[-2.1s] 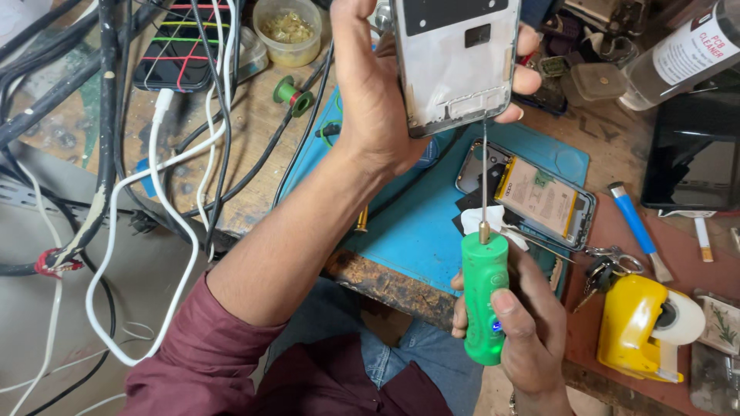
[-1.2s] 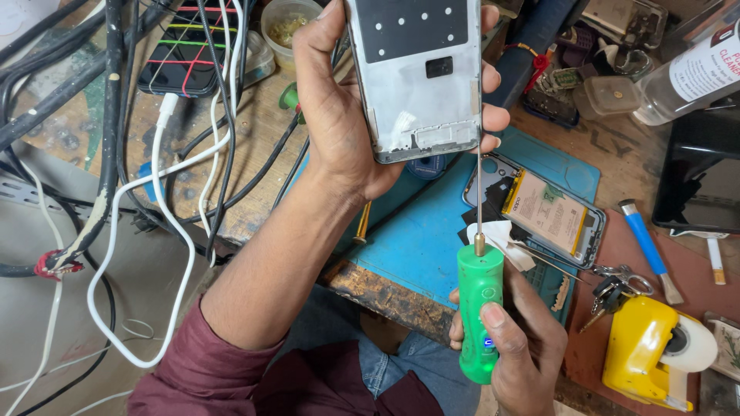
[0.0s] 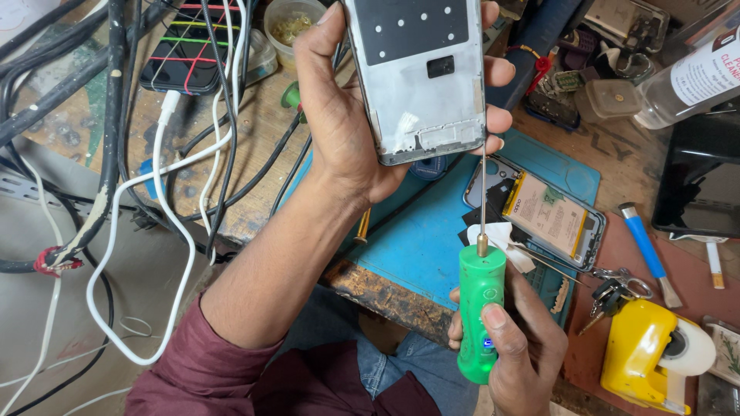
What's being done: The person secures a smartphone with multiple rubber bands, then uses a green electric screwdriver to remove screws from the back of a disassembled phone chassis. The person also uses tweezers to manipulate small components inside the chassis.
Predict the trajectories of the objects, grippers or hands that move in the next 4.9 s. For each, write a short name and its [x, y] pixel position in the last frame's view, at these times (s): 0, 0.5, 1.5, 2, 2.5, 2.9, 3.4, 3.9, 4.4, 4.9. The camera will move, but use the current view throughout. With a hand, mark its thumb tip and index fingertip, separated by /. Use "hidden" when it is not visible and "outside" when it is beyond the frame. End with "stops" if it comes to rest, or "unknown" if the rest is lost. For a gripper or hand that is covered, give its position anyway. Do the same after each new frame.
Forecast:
silver phone chassis with black dotted panel: [416, 52] [419, 56] [467, 67] [473, 75] [487, 85] [500, 95] [485, 106] [485, 110] [483, 115] [487, 123]
left hand: [318, 15]/[470, 28] [319, 18]/[469, 25] [383, 32]/[501, 52] [391, 43]/[508, 69] [412, 56]/[513, 85] [429, 67]/[520, 101] [416, 83]/[516, 112] [413, 89]/[515, 114] [408, 103]/[481, 130] [414, 120]/[455, 148]
right hand: [497, 304]/[491, 251] [497, 304]/[491, 252] [501, 302]/[495, 252] [502, 306]/[498, 251] [508, 307]/[505, 254] stops

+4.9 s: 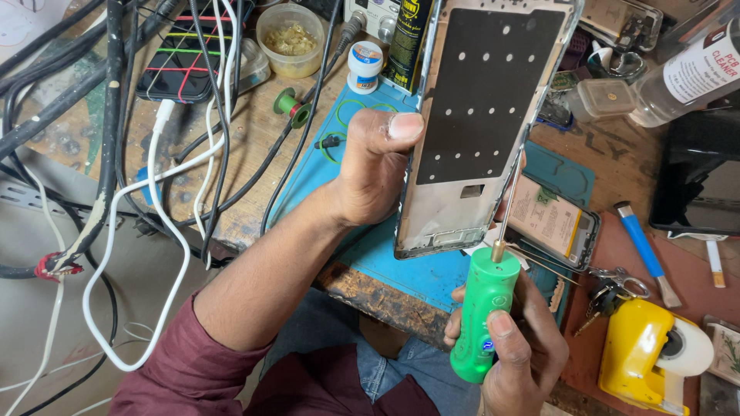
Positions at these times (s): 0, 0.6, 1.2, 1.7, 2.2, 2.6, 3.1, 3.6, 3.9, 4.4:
silver phone chassis with black dotted panel: [478, 125] [486, 135] [430, 110] [441, 123] [444, 130] [447, 135] [447, 135] [429, 130] [428, 124] [445, 136]
left hand: [405, 123]/[448, 150] [417, 139]/[461, 157] [365, 83]/[489, 86] [372, 122]/[492, 95] [372, 139]/[490, 99] [374, 142]/[489, 109] [374, 142]/[492, 114] [351, 131]/[486, 104] [355, 115]/[486, 104] [376, 140]/[493, 110]
right hand: [501, 311]/[501, 257] [504, 315]/[505, 258] [498, 318]/[494, 262] [493, 309]/[486, 257] [494, 313]/[490, 258] [495, 314]/[494, 259] [494, 314]/[494, 258] [514, 316]/[502, 259] [490, 319]/[485, 263] [493, 319]/[492, 263]

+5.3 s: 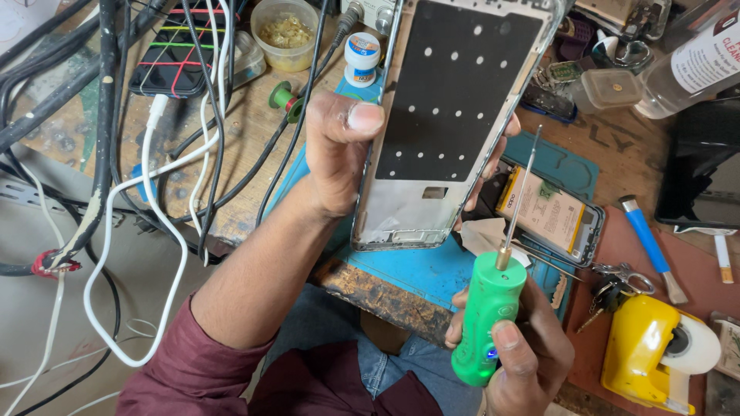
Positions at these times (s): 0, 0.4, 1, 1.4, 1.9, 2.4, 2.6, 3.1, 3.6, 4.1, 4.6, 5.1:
silver phone chassis with black dotted panel: [442, 125] [425, 91] [413, 85] [417, 86] [408, 81] [415, 88] [415, 88] [419, 88] stops
green electric screwdriver: [491, 310] [487, 319] [412, 330] [407, 326] [421, 324] [413, 319] [412, 319] [409, 315] [408, 311] [406, 304] [403, 299] [398, 294]
left hand: [370, 116]/[492, 107] [342, 57]/[485, 60] [254, 44]/[475, 50] [262, 48]/[478, 59] [278, 22]/[471, 48] [297, 21]/[484, 57] [297, 21]/[484, 57] [301, 26]/[484, 67] [304, 26]/[483, 70] [292, 27]/[491, 71] [305, 26]/[490, 77] [308, 27]/[494, 69]
right hand: [507, 316]/[500, 263] [506, 336]/[494, 274] [413, 320]/[412, 272] [408, 318]/[406, 268] [419, 316]/[424, 265] [408, 307]/[418, 260] [407, 306]/[416, 259] [403, 303]/[415, 254] [401, 299]/[415, 248] [398, 294]/[412, 242] [396, 288]/[411, 232] [392, 284]/[408, 229]

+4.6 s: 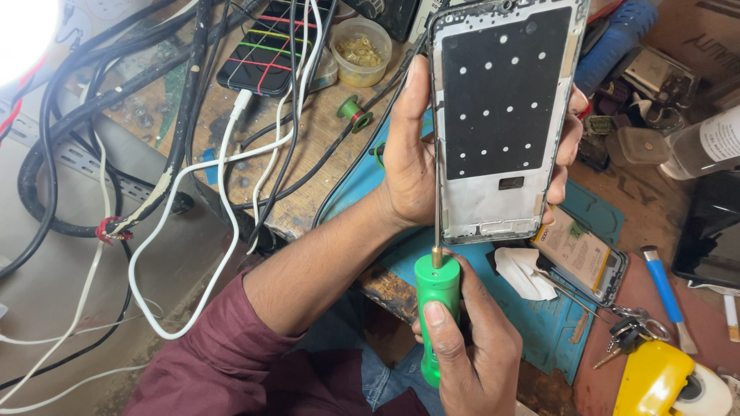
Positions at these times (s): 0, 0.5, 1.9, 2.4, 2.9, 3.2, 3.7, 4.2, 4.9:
silver phone chassis with black dotted panel: [499, 125] [499, 125] [474, 108] [486, 117] [483, 116] [478, 115] [485, 119] stops
green electric screwdriver: [438, 313] [435, 308] [449, 342] [442, 321] [444, 338] [443, 333] [440, 321] [442, 302] [438, 309]
left hand: [401, 54]/[562, 122] [404, 55]/[566, 115] [376, 42]/[545, 77] [395, 52]/[551, 105] [385, 50]/[543, 103] [381, 46]/[550, 89] [391, 56]/[546, 104] [398, 58]/[548, 108] [396, 61]/[546, 108]
right hand: [435, 302]/[450, 251] [434, 297]/[448, 248] [441, 331]/[458, 285] [432, 307]/[448, 260] [434, 323]/[452, 276] [433, 320]/[453, 273] [428, 308]/[452, 259] [432, 289]/[458, 238] [427, 294]/[452, 242]

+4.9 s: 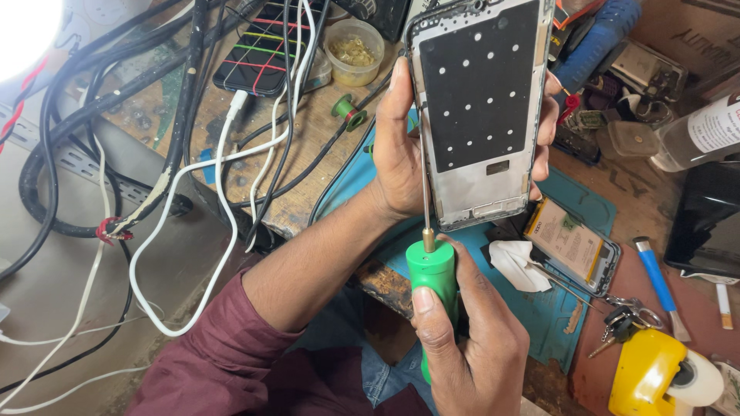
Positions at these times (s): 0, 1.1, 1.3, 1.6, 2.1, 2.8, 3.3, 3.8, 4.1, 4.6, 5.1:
silver phone chassis with black dotted panel: [480, 116] [470, 114] [461, 110] [460, 106] [455, 105] [470, 117] [468, 112] [458, 106] [454, 104] [465, 112] [475, 115]
green electric screwdriver: [434, 302] [433, 318] [435, 329] [439, 342] [436, 336] [435, 314] [444, 337] [439, 336] [438, 337] [437, 327] [438, 307]
left hand: [388, 60]/[534, 103] [379, 54]/[527, 100] [370, 49]/[525, 87] [366, 46]/[519, 86] [361, 49]/[521, 78] [383, 54]/[528, 101] [375, 50]/[522, 96] [368, 48]/[516, 89] [361, 45]/[518, 81] [376, 51]/[525, 89] [391, 58]/[531, 107]
right hand: [422, 286]/[446, 237] [423, 304]/[448, 259] [426, 317]/[446, 272] [429, 328]/[449, 285] [427, 321]/[447, 277] [425, 300]/[453, 252] [433, 322]/[454, 278] [428, 321]/[451, 277] [430, 322]/[450, 280] [427, 312]/[452, 267] [427, 291]/[456, 244]

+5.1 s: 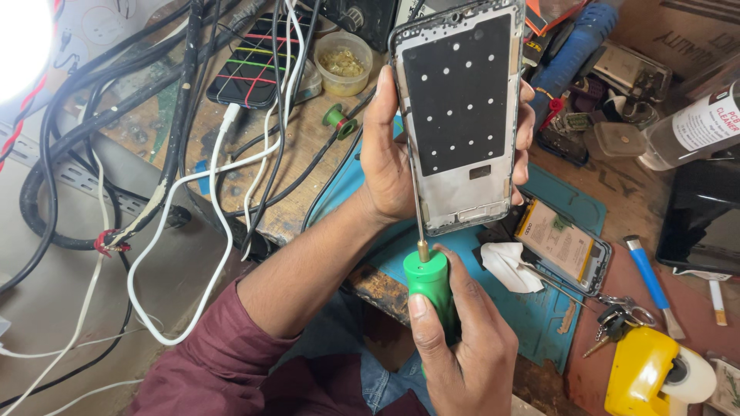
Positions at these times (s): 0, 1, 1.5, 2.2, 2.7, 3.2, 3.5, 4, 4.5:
silver phone chassis with black dotted panel: [459, 120] [384, 296] [391, 306] [382, 312] [375, 309] [363, 302] stops
green electric screwdriver: [430, 310] [534, 382] [530, 376] [528, 376] stops
left hand: [376, 69]/[513, 111] [378, 219]/[466, 245] [381, 234]/[463, 237] [378, 232]/[461, 251] [377, 224]/[461, 254] [386, 221]/[469, 270] stops
right hand: [419, 293]/[447, 246] [525, 396]/[545, 352] [519, 389]/[540, 348] [514, 387]/[538, 347] [514, 389]/[539, 346] [511, 392]/[535, 349] stops

